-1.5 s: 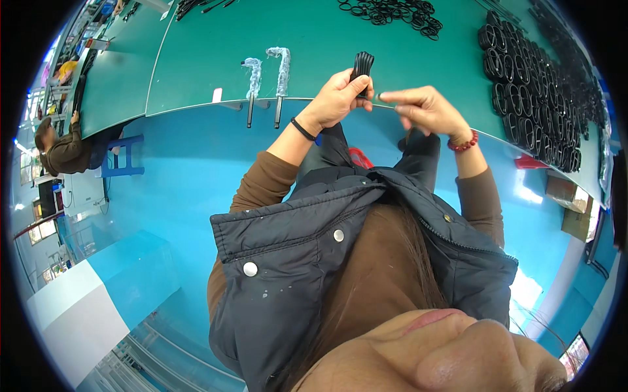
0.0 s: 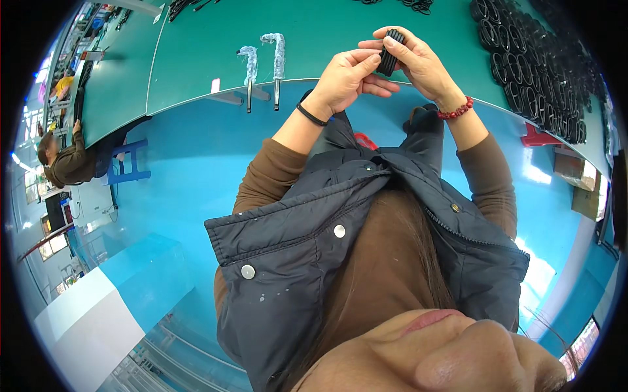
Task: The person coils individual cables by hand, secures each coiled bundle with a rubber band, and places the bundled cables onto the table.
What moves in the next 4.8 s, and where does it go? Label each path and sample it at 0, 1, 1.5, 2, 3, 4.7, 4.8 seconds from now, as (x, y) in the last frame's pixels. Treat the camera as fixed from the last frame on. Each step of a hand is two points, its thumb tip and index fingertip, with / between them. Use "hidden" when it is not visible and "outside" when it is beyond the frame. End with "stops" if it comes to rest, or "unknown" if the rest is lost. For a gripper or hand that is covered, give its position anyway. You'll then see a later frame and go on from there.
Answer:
black cable: (391, 53) (492, 83) (575, 131) hidden hidden hidden hidden
black cable: hidden hidden hidden hidden hidden (566, 290) (492, 87)
left hand: (377, 55)/(391, 49) (469, 95)/(471, 81) (434, 80)/(437, 77) outside outside (287, 111)/(287, 115) (315, 142)/(314, 149)
right hand: (390, 37)/(376, 38) (493, 83)/(496, 77) (564, 122)/(574, 127) (570, 178)/(571, 178) (554, 169)/(553, 171) unknown

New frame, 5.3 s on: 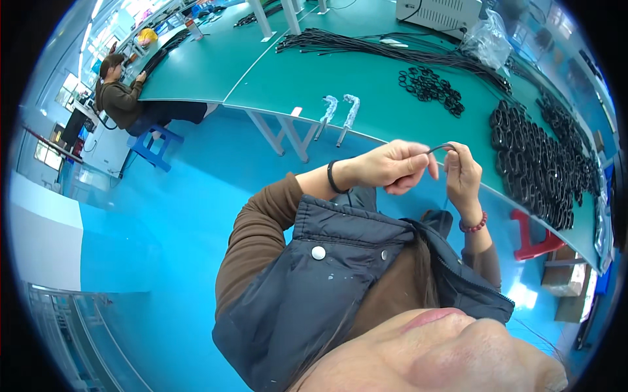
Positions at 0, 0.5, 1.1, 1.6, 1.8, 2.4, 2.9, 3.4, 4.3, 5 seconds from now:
black cable: (441, 147) (406, 141) (415, 147) (419, 163) (413, 140) (409, 149) (416, 169) (421, 161) (430, 164) (434, 166)
left hand: (427, 156)/(433, 179) (410, 88)/(430, 99) (419, 108)/(444, 126) (433, 146)/(446, 169) (419, 113)/(437, 123) (418, 123)/(436, 135) (429, 160)/(440, 172) (427, 165)/(435, 164) (436, 170)/(450, 166) (436, 177)/(440, 177)
right hand: (446, 151)/(445, 143) (415, 197)/(413, 193) (419, 186)/(415, 188) (437, 159)/(431, 162) (416, 194)/(412, 195) (414, 193)/(411, 194) (434, 169)/(428, 173) (442, 162)/(443, 160) (473, 152)/(423, 142) (427, 164)/(417, 165)

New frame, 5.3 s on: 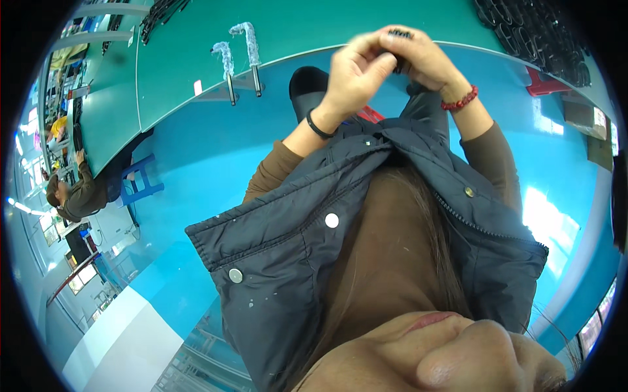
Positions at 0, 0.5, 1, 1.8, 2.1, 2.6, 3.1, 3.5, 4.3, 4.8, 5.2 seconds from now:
black cable: (399, 47) (393, 47) (394, 57) (392, 54) (385, 56) (357, 39) (336, 18) outside (342, 13) (378, 35) (337, 12)
black rubber band: hidden hidden hidden hidden hidden hidden outside (369, 8) (395, 12) (385, 28) (376, 43)
left hand: (392, 59)/(394, 38) (395, 61)/(411, 68) (394, 80)/(405, 77) (396, 75)/(401, 82) (389, 77)/(398, 80) (363, 48)/(370, 56) (347, 27)/(357, 34) outside/(360, 5) (346, 14)/(359, 24) (379, 48)/(379, 61) (340, 15)/(356, 28)
right hand: (384, 37)/(373, 43) (382, 39)/(366, 36) (381, 64)/(364, 50) (375, 56)/(361, 39) (377, 55)/(355, 42) outside outside (378, 5)/(375, 11) (402, 16)/outside (391, 41)/(361, 22) (393, 21)/(379, 19)

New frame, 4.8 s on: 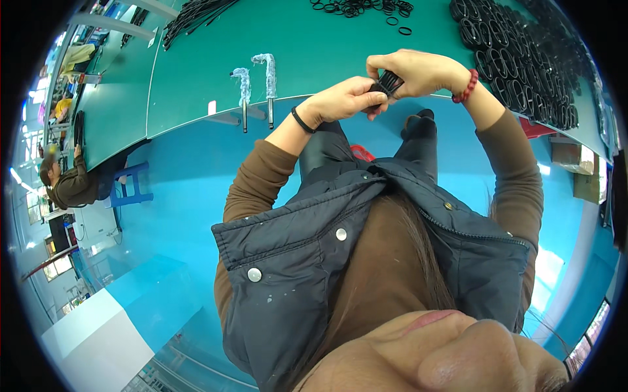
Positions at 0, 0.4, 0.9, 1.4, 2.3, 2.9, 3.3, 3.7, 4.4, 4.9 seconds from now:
black cable: (387, 85) (356, 61) (382, 82) (384, 88) (383, 88) (381, 70) (389, 73) (399, 73) (563, 120) hidden
black rubber band: (394, 79) (384, 93) hidden hidden hidden hidden hidden hidden hidden hidden
left hand: (386, 98)/(384, 109) (358, 64)/(370, 78) (372, 76)/(387, 75) (380, 81)/(384, 85) (371, 84)/(371, 81) (382, 90)/(380, 84) (385, 92)/(383, 85) (395, 97)/(392, 93) (372, 79)/(372, 77) (365, 66)/(364, 65)
right hand: (397, 92)/(372, 70) (401, 74)/(388, 69) (379, 59)/(369, 61) (379, 64)/(369, 67) (381, 62)/(371, 67) (402, 48)/(376, 51) (400, 62)/(381, 60) (399, 73)/(386, 55) (552, 110)/(562, 116) (556, 111)/(565, 118)

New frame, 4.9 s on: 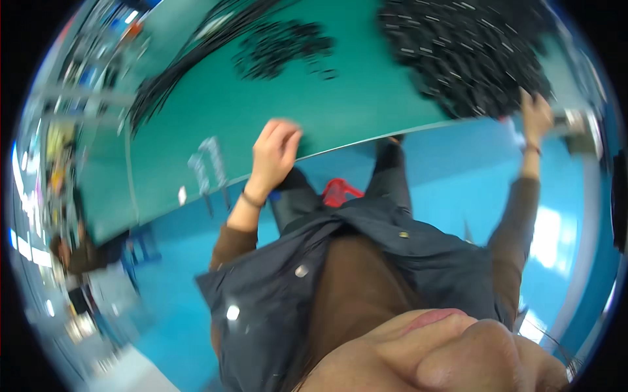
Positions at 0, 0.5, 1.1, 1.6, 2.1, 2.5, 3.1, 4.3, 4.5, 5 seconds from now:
black cable: hidden hidden (207, 15) (215, 50) (235, 121) (278, 229) (311, 210) (317, 207) (296, 187) (311, 210)
left hand: (296, 133)/(296, 133) (206, 50)/(200, 49) (186, 26)/(180, 27) unknown
right hand: (524, 91)/(536, 94) (505, 114)/(506, 112) (487, 101)/(488, 99) unknown

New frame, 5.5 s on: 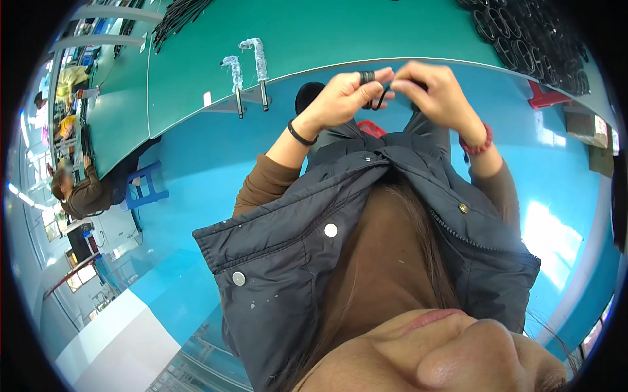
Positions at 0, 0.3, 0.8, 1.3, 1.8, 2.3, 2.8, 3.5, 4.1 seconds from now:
black cable: (370, 88) (355, 97) (367, 81) (370, 83) (372, 79) (385, 85) (387, 76) (386, 76) (361, 64)
left hand: (378, 84)/(390, 74) (361, 75)/(387, 77) (370, 75)/(383, 65) (380, 83)/(394, 87) (382, 79)/(395, 86) (387, 83)/(398, 75) (385, 78)/(400, 79) (388, 95)/(396, 93) (370, 75)/(375, 81)
right hand: (398, 88)/(399, 85) (389, 85)/(383, 90) (394, 75)/(394, 71) (388, 59)/(366, 61) (387, 51)/(352, 61) (373, 62)/(368, 70) (379, 52)/(368, 45) (378, 80)/(360, 59) (389, 10)/(390, 4)

